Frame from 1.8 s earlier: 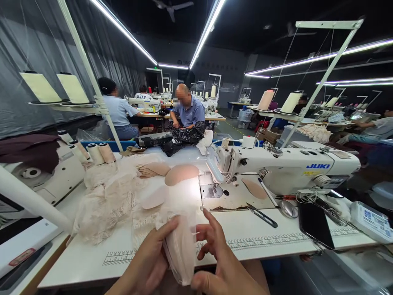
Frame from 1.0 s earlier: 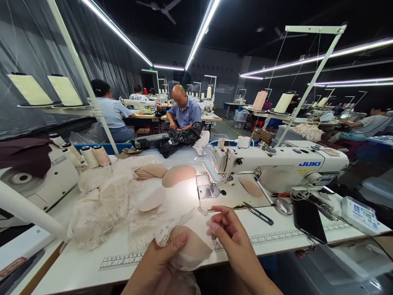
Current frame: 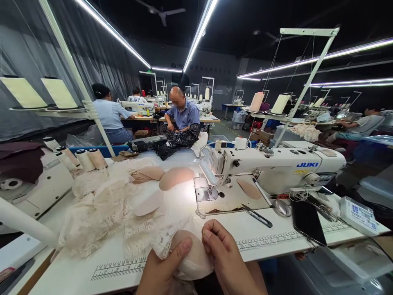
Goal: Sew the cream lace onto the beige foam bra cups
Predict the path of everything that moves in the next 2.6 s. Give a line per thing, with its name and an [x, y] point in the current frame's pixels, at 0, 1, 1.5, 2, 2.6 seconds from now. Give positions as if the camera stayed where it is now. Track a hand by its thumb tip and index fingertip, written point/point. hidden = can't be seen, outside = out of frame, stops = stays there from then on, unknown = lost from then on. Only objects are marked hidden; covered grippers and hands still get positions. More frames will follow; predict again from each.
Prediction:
beige foam bra cup with cream lace: [189, 250] [187, 243] [182, 241] [175, 239] [176, 256]
left hand: [192, 236]/[183, 218] [191, 230]/[177, 209] [181, 222]/[183, 209] [184, 241]/[186, 225] [187, 240]/[187, 240]
right hand: [205, 227]/[207, 240] [211, 230]/[205, 231] [200, 230]/[203, 241] [194, 237]/[193, 249] [198, 236]/[195, 246]

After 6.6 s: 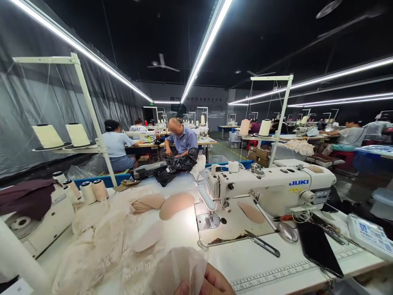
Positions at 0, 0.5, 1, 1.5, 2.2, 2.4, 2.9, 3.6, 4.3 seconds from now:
beige foam bra cup with cream lace: hidden [158, 258] outside [206, 275] [206, 266] [206, 264] [204, 259] [209, 237] [216, 237]

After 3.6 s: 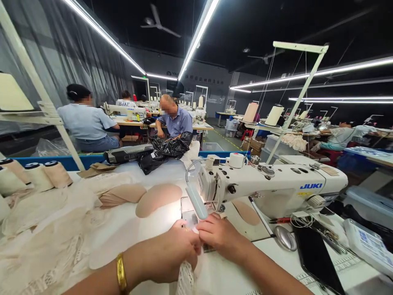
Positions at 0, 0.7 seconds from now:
beige foam bra cup with cream lace: [193, 246] [203, 244]
left hand: [183, 274]/[188, 284] [190, 261]/[194, 272]
right hand: [203, 231]/[205, 241] [215, 229]/[205, 234]

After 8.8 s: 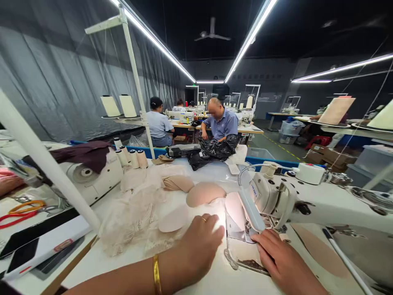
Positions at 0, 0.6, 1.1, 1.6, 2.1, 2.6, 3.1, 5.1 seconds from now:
beige foam bra cup with cream lace: [236, 210] [238, 205] [238, 205] [230, 211] outside hidden hidden hidden
beige foam bra cup with cream lace: [173, 220] [224, 224] [217, 215] [203, 220] outside hidden hidden hidden
sheer cream lace piece: hidden hidden hidden hidden hidden [129, 203] [145, 200] hidden
left hand: [213, 238]/[217, 235] [237, 238]/[243, 247] [242, 234]/[247, 238] [220, 248]/[221, 253] outside [145, 208]/[149, 196] [164, 207]/[171, 209] unknown
right hand: [260, 244]/[249, 243] [263, 240]/[254, 240] [264, 240]/[253, 240] [250, 250]/[237, 241] outside unknown

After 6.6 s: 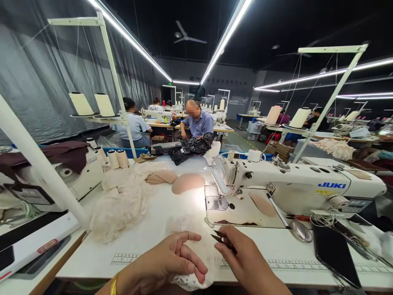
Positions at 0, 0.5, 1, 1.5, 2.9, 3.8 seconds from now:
sheer cream lace piece: [192, 247] [188, 258] [190, 254] [189, 254] [203, 233] [203, 230]
black thread snips: [225, 240] [198, 242] [209, 256] [200, 262] [265, 229] [265, 229]
left hand: [198, 273]/[201, 237] [191, 286]/[192, 235] [186, 277]/[189, 215] [183, 285]/[198, 217] [196, 209]/[190, 215] [184, 200]/[181, 192]
right hand: [218, 240]/[217, 239] [194, 237]/[194, 246] [199, 260]/[210, 269] [190, 269]/[190, 278] [208, 223]/[207, 221] [207, 205]/[211, 217]

